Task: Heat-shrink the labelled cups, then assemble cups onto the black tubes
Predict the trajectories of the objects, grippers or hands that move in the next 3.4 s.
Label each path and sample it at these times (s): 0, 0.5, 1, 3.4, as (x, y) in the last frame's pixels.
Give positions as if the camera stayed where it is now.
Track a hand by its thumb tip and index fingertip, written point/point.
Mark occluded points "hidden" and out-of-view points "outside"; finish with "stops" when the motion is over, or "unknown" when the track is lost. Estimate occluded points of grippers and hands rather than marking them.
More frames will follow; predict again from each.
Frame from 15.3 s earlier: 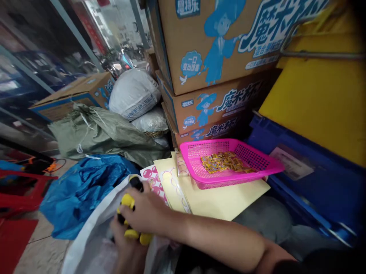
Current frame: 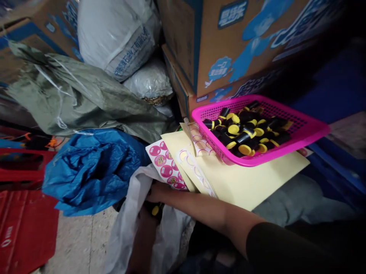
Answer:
handful of black and yellow cups: (152, 209) (184, 173) (261, 87) hidden

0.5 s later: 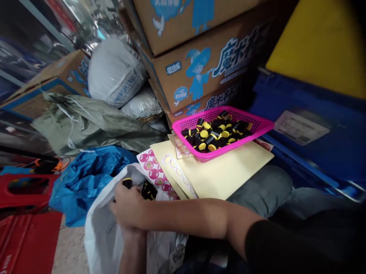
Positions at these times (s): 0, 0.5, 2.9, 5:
handful of black and yellow cups: (166, 172) (200, 105) hidden hidden

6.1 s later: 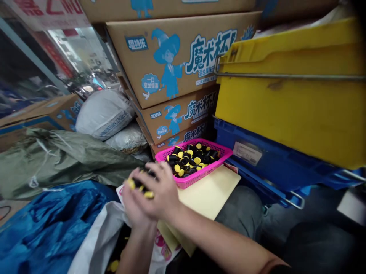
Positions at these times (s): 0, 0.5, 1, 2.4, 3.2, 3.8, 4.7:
pink plastic basket: (193, 161) (190, 162) (198, 161) (265, 256) outside stops
yellow label sleeve: hidden hidden hidden hidden outside outside (305, 264)
left hand: (134, 175)/(146, 169) (163, 167)/(162, 170) (171, 172)/(170, 166) unknown
right hand: (135, 191)/(135, 177) (211, 155)/(206, 154) (227, 167)/(218, 163) outside outside/(361, 269) outside/(327, 271) (301, 272)/(297, 261)

